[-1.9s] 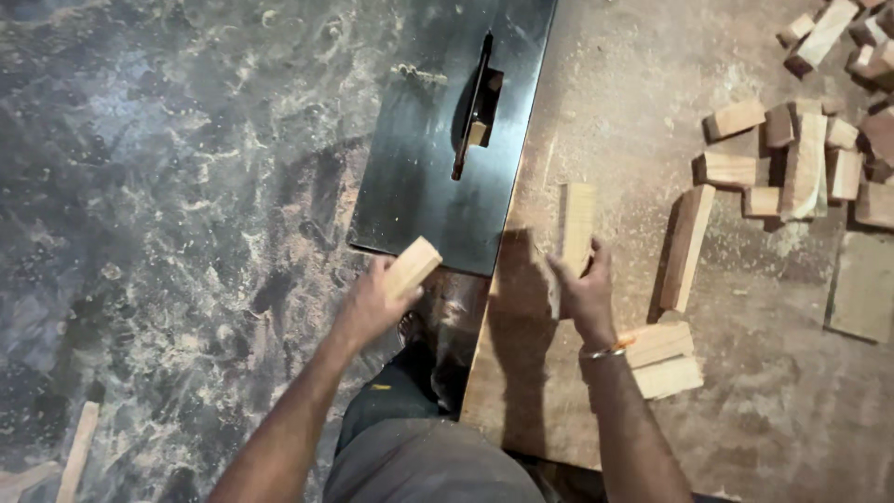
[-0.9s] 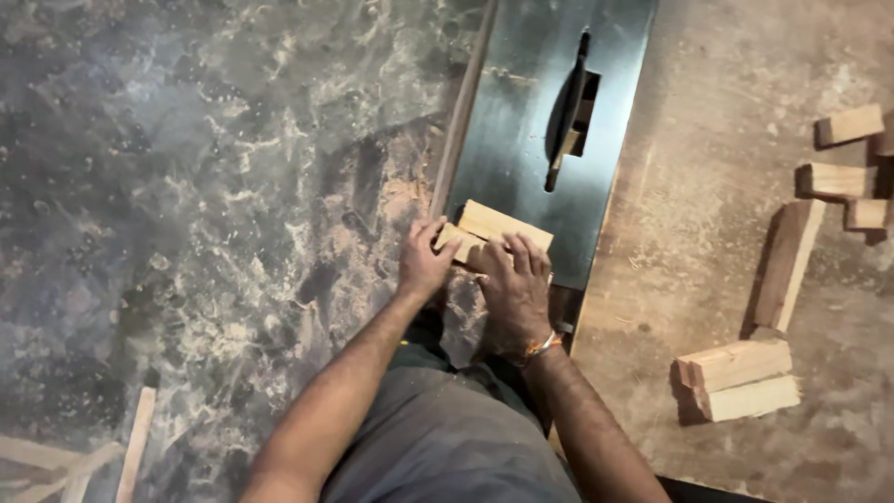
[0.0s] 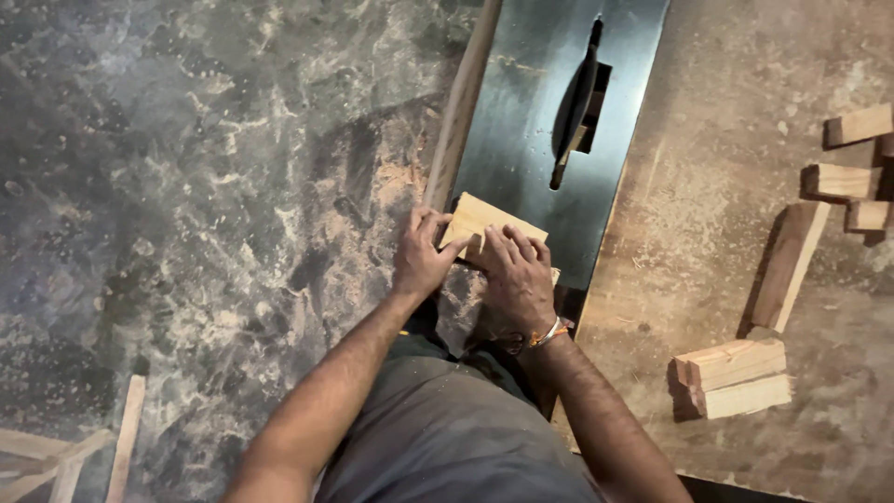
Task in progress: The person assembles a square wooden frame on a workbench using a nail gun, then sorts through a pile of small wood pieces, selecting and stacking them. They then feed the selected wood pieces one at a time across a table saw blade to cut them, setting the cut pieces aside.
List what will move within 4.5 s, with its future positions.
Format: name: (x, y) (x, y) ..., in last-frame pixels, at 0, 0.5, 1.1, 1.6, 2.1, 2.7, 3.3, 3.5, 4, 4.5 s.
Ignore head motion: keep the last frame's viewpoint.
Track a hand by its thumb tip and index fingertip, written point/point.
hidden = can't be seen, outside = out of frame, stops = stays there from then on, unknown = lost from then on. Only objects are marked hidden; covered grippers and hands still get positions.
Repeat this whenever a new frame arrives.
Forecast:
short pale wood block: (499, 221) (509, 188) (529, 145) (534, 122) (541, 103) (494, 155) (696, 335) (726, 355) (721, 372) (855, 366)
pale wood block with cracked grain: (479, 249) (517, 218) (538, 174) (545, 149) (549, 129) (512, 174) (750, 404) (749, 397) stops
small square wood offcut: hidden hidden hidden hidden (574, 146) (697, 143) stops
left hand: (470, 245)/(452, 212) (487, 239)/(502, 178) (498, 194)/(521, 131) (501, 174)/(525, 110) (510, 156)/(533, 89) (493, 207)/(480, 142) (685, 369)/(692, 309) (717, 387)/(719, 336) (719, 402)/(720, 355) (859, 401)/(848, 349)
right hand: (488, 272)/(489, 229) (529, 251)/(551, 219) (580, 199)/(585, 181) (588, 181)/(591, 160) (590, 162)/(595, 140) (593, 218)/(595, 218) (709, 397)/(718, 382) (721, 386)/(741, 385) (757, 404)/(769, 406) outside

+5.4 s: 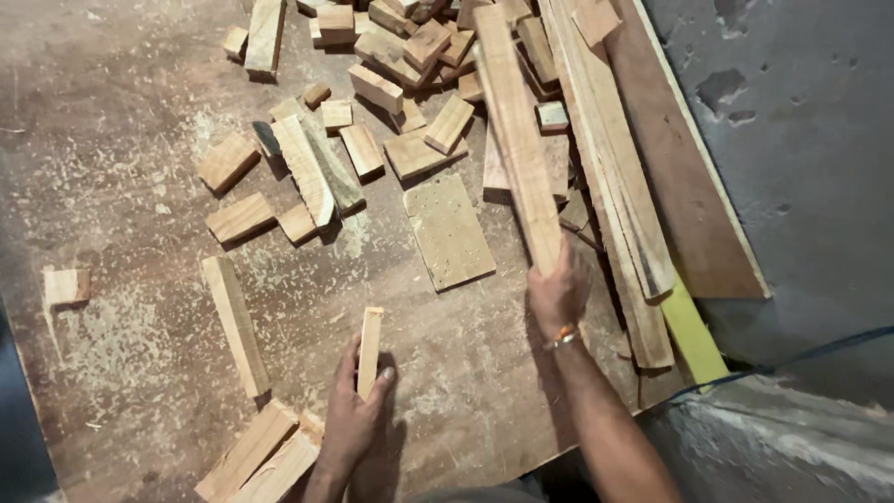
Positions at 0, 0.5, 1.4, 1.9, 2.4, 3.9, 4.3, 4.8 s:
short pale wood block: (370, 352) (372, 341) (366, 326) (344, 351) (209, 494) outside outside outside
pale wood block with cracked grain: (284, 469) (284, 469) (284, 469) (284, 469) (284, 469) (264, 487) (280, 469) (275, 475)
long wooden planks: (518, 140) (493, 256) stops
flat reddish-brown wood block: hidden (505, 34) (505, 69) (504, 251) (349, 460) (226, 477) (259, 452) (256, 454)
left hand: (388, 373)/(360, 333) (388, 365)/(363, 328) (384, 346)/(354, 311) (365, 375)/(335, 339) outside/(196, 480) outside outside outside
right hand: (533, 269)/(566, 233) (501, 196)/(523, 175) (550, 79)/(538, 94) (523, 232)/(512, 219) (358, 436)/(336, 445) (277, 485)/(213, 451) (290, 498)/(264, 422) (281, 501)/(256, 427)

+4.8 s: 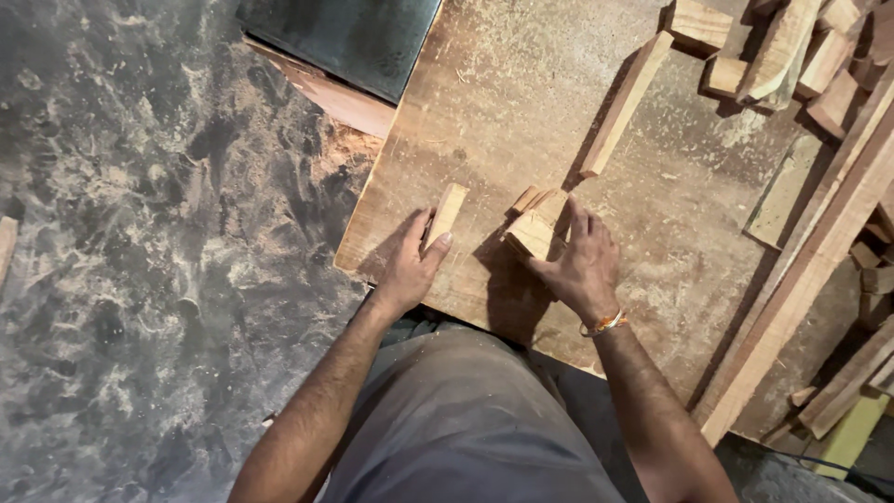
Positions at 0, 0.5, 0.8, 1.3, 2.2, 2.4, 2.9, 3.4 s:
short pale wood block: (446, 217) (448, 213) (453, 215) (472, 203) (477, 164) (504, 163) (520, 152) (426, 115)
pale wood block with cracked grain: (534, 239) (545, 244) (526, 241) (538, 260) stops
flat reddish-brown wood block: (553, 212) (569, 210) (546, 215) (565, 234) (565, 234) (565, 234) (565, 234) hidden
medium-length wooden slat: (624, 103) (624, 103) (624, 103) (628, 103) (639, 132) stops
pale wood piece with curved end: (779, 47) (779, 47) (779, 47) (779, 47) (779, 47) (779, 47) (805, 61) (574, 106)
left hand: (447, 235)/(430, 207) (449, 234)/(433, 205) (454, 233)/(442, 204) (476, 219)/(460, 191) (477, 183)/(477, 160) (507, 181)/(503, 157) (528, 167)/(508, 142) (423, 140)/(416, 92)
right hand: (526, 260)/(572, 194) (542, 265)/(600, 199) (527, 269)/(567, 201) (591, 174)/(620, 160) (662, 171)/(666, 167) (709, 125)/(734, 123) (807, 105)/(782, 77) (572, 157)/(595, 110)

